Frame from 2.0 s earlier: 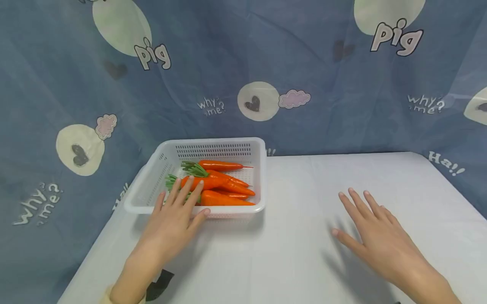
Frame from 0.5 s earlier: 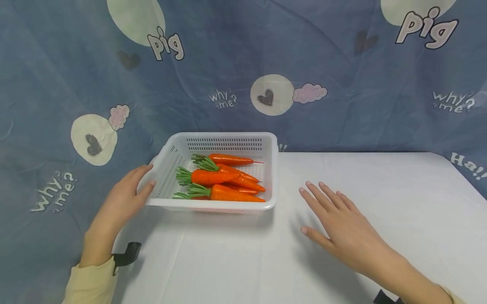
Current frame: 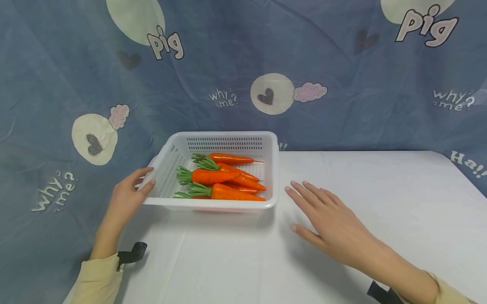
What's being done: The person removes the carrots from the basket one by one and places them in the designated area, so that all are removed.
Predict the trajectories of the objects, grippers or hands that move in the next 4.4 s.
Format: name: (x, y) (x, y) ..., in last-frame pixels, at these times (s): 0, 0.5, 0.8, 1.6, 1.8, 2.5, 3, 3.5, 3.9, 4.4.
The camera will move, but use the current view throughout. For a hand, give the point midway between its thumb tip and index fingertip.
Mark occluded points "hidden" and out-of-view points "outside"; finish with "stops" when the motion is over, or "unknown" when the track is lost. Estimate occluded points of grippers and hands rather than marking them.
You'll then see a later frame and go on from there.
right hand: (282, 208) (260, 206) (248, 204) (215, 177) (208, 172) (193, 166) (190, 170) (193, 172) (193, 178) (193, 178)

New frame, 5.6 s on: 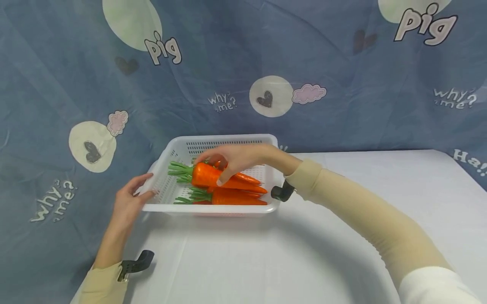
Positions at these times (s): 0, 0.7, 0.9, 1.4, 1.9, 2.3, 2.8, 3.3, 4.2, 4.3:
orange carrot with green top: (221, 180) (237, 159) (245, 156) (268, 156) (287, 155) (300, 159) (303, 166) (306, 172) (304, 182) (305, 182)
right hand: (199, 175) (218, 150) (227, 147) (254, 141) (278, 140) (291, 145) (294, 152) (296, 159) (296, 171) (296, 171)

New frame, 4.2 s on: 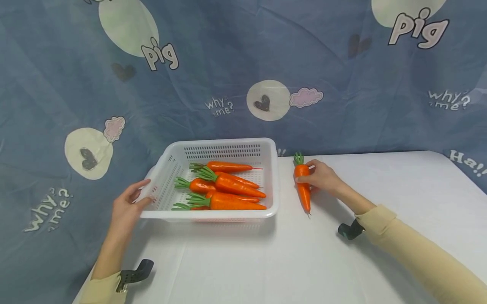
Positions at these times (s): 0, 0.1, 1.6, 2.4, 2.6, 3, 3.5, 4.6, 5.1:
right hand: (294, 174) (295, 174) (297, 161) (268, 161) (259, 164) (242, 174) (223, 187) (213, 200) (213, 203)

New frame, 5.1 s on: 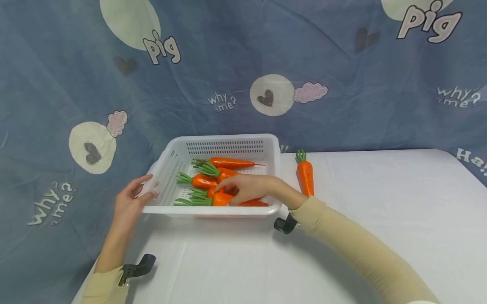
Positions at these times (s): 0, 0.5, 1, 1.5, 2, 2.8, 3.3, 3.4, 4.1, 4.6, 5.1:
orange carrot with green top: (235, 200) (234, 200) (228, 191) (228, 178) (236, 160) (259, 161) (277, 166) (281, 166) (310, 171) (319, 176) (323, 181)
right hand: (215, 199) (214, 198) (209, 183) (212, 169) (229, 145) (254, 141) (270, 146) (276, 146) (306, 149) (315, 155) (315, 162)

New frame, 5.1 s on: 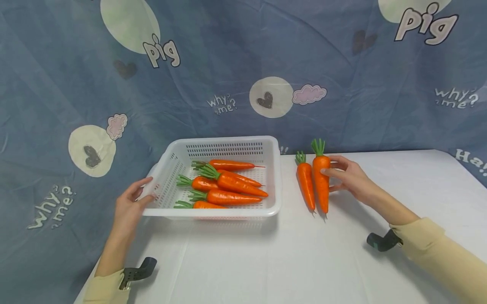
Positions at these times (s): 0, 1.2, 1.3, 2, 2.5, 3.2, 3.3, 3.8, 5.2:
right hand: (315, 164) (316, 170) (316, 170) (316, 170) (319, 166) (303, 163) (297, 164) (272, 168) (228, 175)

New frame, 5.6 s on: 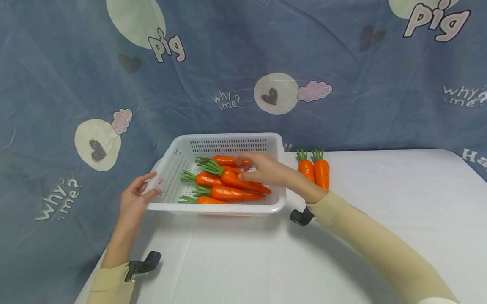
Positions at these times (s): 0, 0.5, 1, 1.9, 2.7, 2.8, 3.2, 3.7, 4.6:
orange carrot with green top: (243, 182) (243, 182) (243, 182) (242, 183) (235, 169) (237, 166) (238, 159) (239, 157) (256, 148)
right hand: (230, 169) (227, 172) (226, 176) (227, 180) (223, 163) (223, 159) (228, 148) (230, 145) (253, 132)

